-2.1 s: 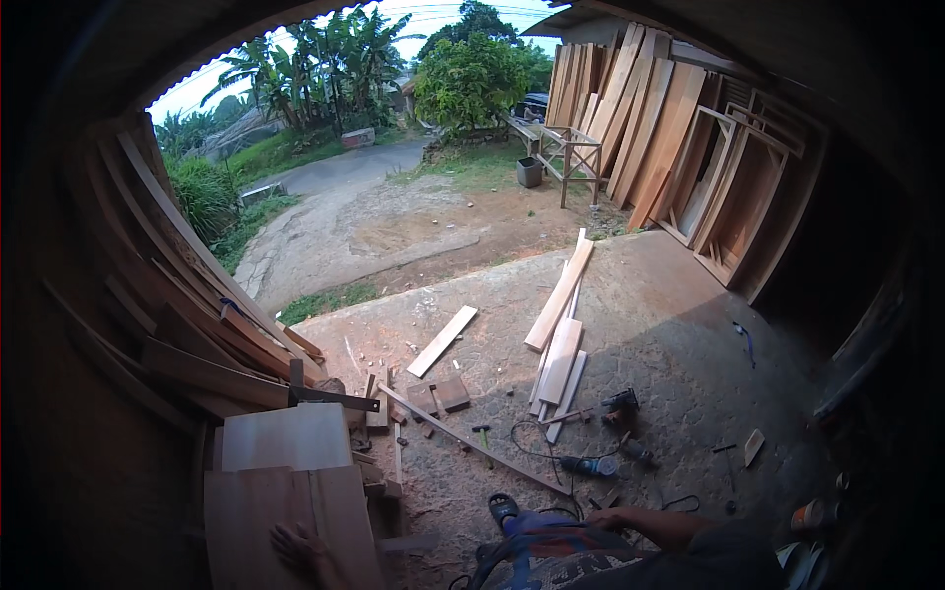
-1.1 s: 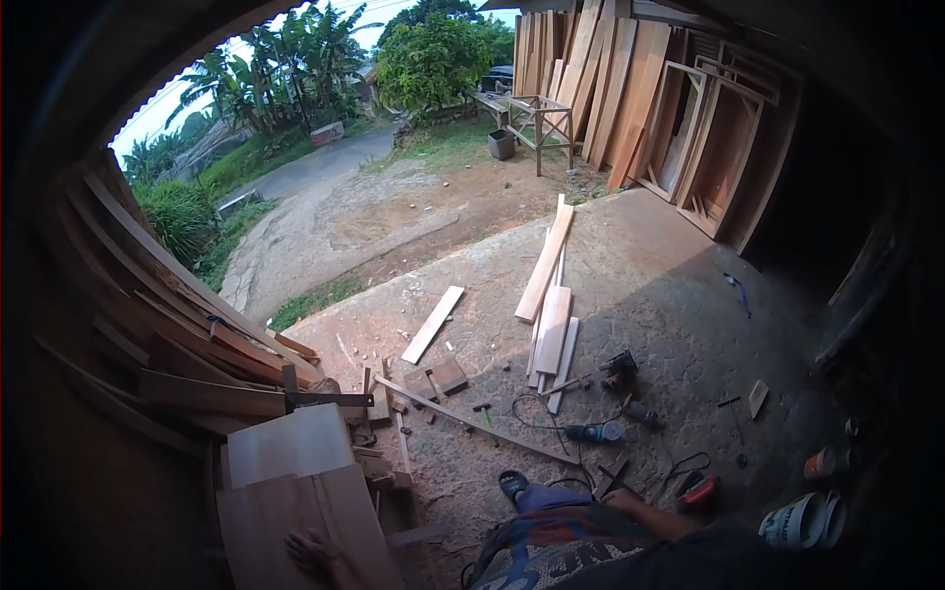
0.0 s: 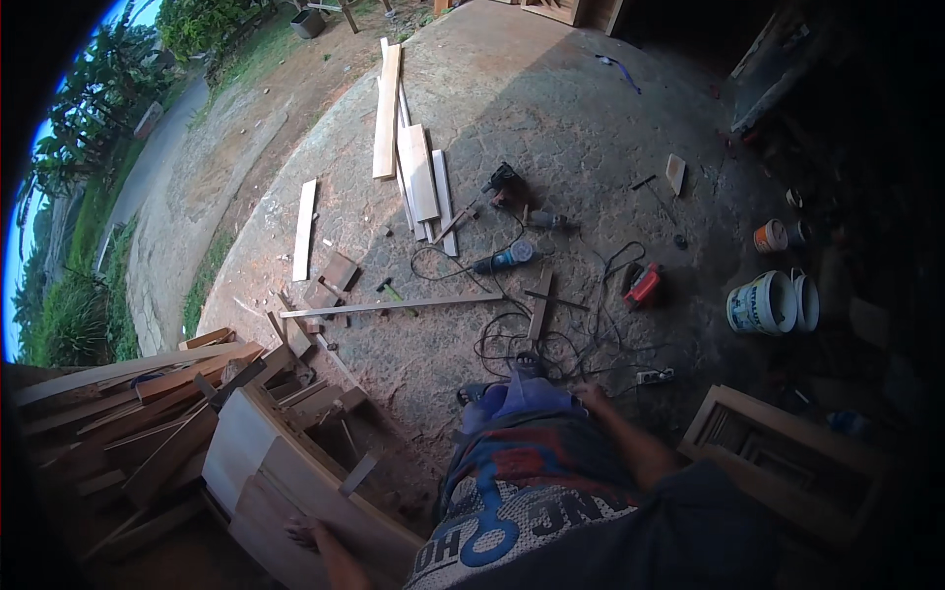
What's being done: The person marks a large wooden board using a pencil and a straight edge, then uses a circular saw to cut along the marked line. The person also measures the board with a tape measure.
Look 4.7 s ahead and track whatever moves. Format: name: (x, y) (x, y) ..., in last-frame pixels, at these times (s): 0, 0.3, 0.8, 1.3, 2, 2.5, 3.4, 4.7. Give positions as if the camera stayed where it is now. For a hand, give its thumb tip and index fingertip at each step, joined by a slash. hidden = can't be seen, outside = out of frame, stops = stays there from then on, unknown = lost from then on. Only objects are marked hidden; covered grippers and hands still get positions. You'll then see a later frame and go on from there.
triangular wooden straight-edge guide: hidden hidden outside outside (383, 565) (296, 513) (302, 514) (322, 551)
left hand: (292, 512)/(285, 524) (327, 498)/(315, 503) outside outside (428, 557)/(425, 570) (339, 507)/(336, 523) (329, 512)/(325, 531) (316, 547)/(318, 558)
right hand: (571, 398)/(569, 394) (589, 393)/(586, 390) (560, 330)/(556, 327) (424, 420)/(420, 417) (393, 449)/(400, 449) (333, 449)/(345, 448) (336, 458)/(351, 455) (511, 256)/(514, 257)

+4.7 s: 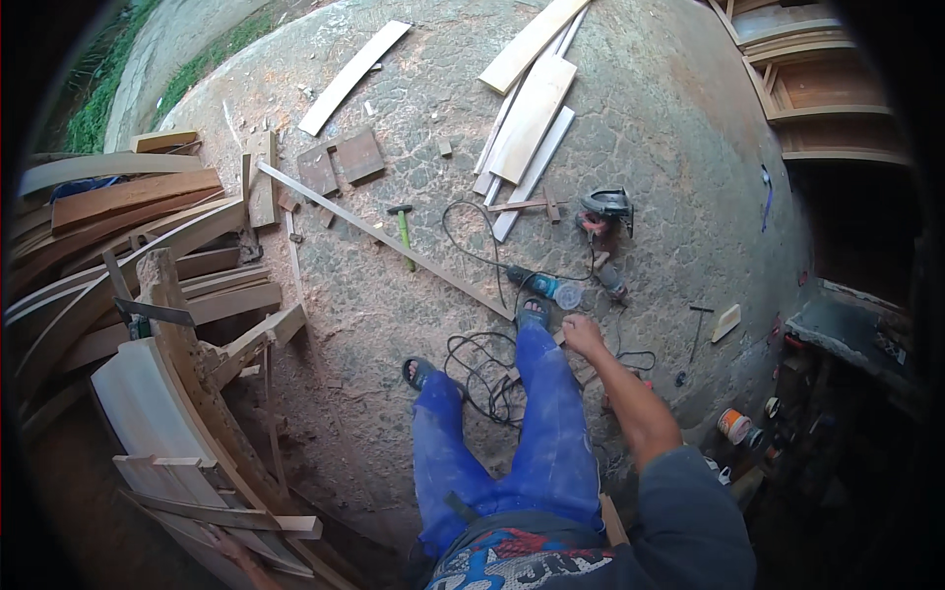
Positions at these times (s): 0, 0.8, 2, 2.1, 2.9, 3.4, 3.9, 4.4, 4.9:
red and grey circular saw: (605, 214) (615, 213) (188, 470) (176, 482) (140, 522) (195, 499) (156, 562) (145, 568) (155, 569)
triangular wooden straight-edge guide: (207, 513) hidden (150, 531) stops
left hand: (206, 520)/(202, 520) (178, 462)/(173, 467) (228, 511)/(215, 515) (227, 510)/(214, 514) (232, 507)/(219, 513) (234, 507)/(220, 512) (180, 565)/(169, 548) stops
right hand: (565, 324)/(565, 321) (589, 226)/(589, 219) (257, 504)/(224, 398) (244, 519)/(201, 406) (229, 541)/(216, 540) (294, 534)/(279, 535) (272, 575)/(250, 568) (209, 540)/(228, 568) (233, 553)/(223, 531)

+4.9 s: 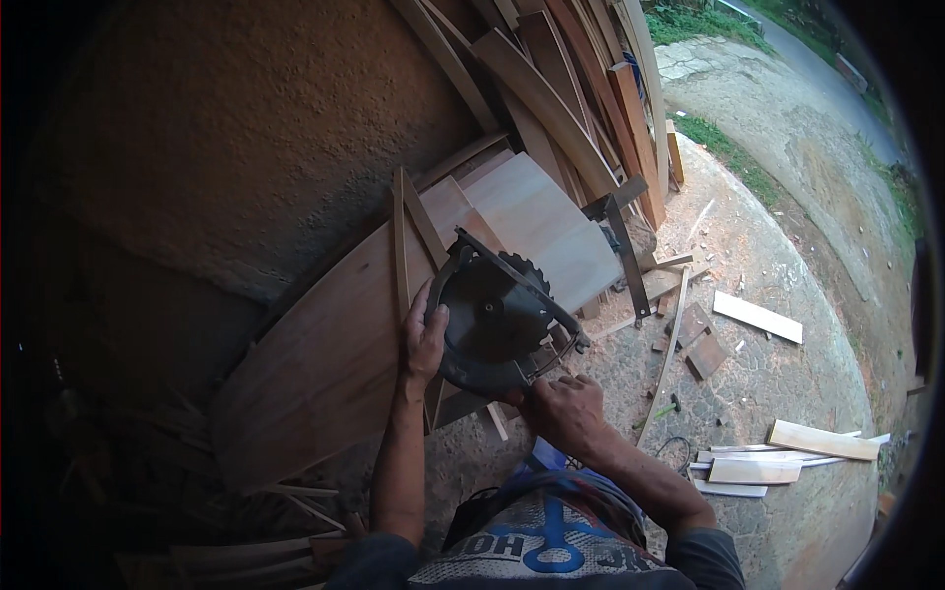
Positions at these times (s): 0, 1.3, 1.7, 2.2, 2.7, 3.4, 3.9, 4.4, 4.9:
red and grey circular saw: (495, 317) (491, 314) (494, 313) (493, 316) (499, 315) (500, 314) (499, 313) (496, 313) (528, 304)
left hand: (442, 306)/(438, 280) (442, 306)/(430, 281) (443, 305)/(432, 282) (441, 306)/(429, 282) (441, 302)/(428, 279) (442, 299)/(428, 278) (442, 301)/(429, 279) (440, 302)/(427, 280) (475, 289)/(461, 264)
right hand: (518, 399)/(539, 391) (546, 372)/(535, 371) (546, 380)/(548, 375) (548, 379)/(542, 378) (524, 404)/(553, 404) (526, 387)/(526, 403) (522, 400)/(550, 398) (521, 396)/(534, 401) (502, 381)/(477, 364)

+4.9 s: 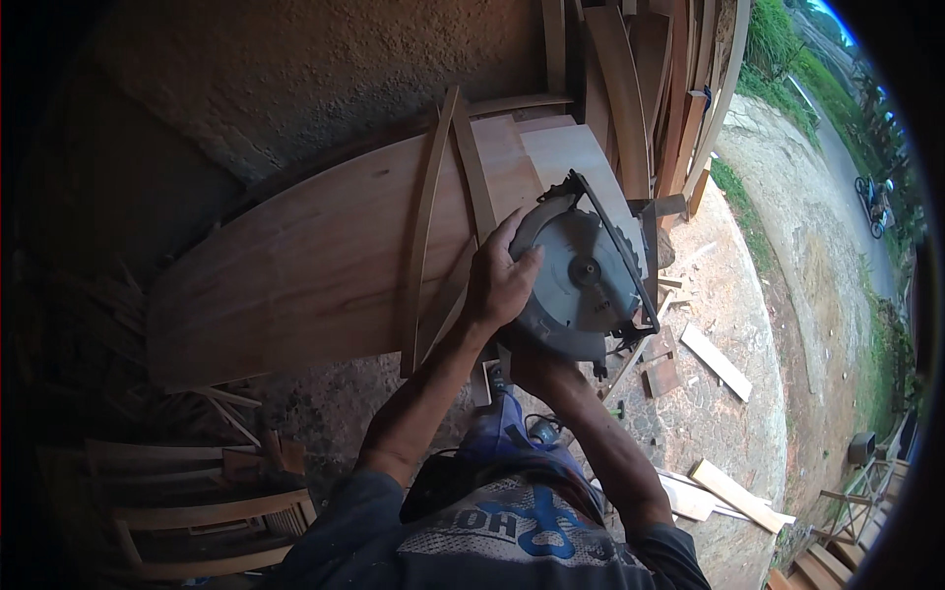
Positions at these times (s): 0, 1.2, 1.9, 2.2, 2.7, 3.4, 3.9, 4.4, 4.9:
red and grey circular saw: (579, 277) (632, 459) (630, 444) (629, 424) (563, 392) (552, 385) (554, 381) (553, 376) (552, 368)
triangular wooden straight-edge guide: (475, 206) (477, 242) stops
left hand: (538, 243)/(524, 210) (463, 278)/(451, 247) (466, 275)/(452, 247) (469, 271)/(456, 244) (479, 272)/(467, 240) unknown
right hand: (519, 345)/(498, 320) (629, 468)/(640, 451) (619, 457)/(631, 441) (615, 457)/(629, 436) (551, 430)/(572, 406) (545, 428)/(558, 410) (552, 428)/(557, 402) (553, 434)/(559, 403) (557, 418)/(561, 403)

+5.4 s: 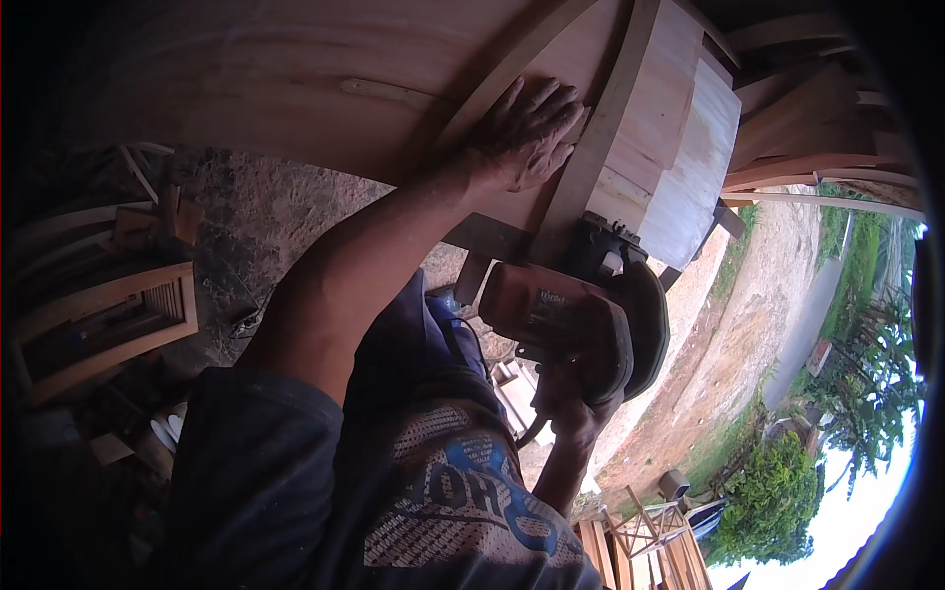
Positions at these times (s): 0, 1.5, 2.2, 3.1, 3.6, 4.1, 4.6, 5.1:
red and grey circular saw: (582, 313) (604, 275) (618, 250) (644, 200) (655, 177) (663, 150) (678, 118) (685, 95)
right hand: (557, 374)/(570, 358) (568, 323)/(587, 299) (584, 301)/(599, 272) (616, 236)/(626, 213) (630, 204)/(640, 181) (641, 172)/(646, 150) (658, 133)/(661, 112) (668, 100)/(667, 77)

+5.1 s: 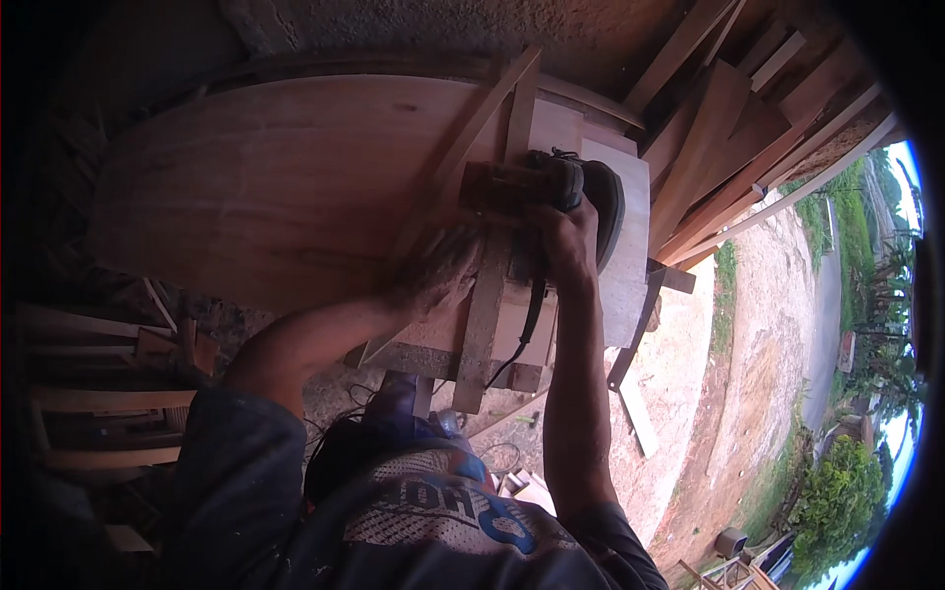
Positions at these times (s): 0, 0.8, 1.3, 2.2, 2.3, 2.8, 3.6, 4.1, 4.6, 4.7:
red and grey circular saw: (549, 195) (554, 158) (559, 132) (562, 105) (559, 103) (562, 90) (561, 72) (664, 208) (630, 459) (624, 486)
right hand: (532, 207)/(534, 185) (534, 160)/(532, 139) (540, 134)/(540, 121) (543, 101)/(545, 96) (543, 99)/(546, 94) (548, 81)/(549, 79) (553, 66)/(558, 64) (642, 265)/(656, 248) (591, 503)/(611, 490) (595, 519)/(614, 505)

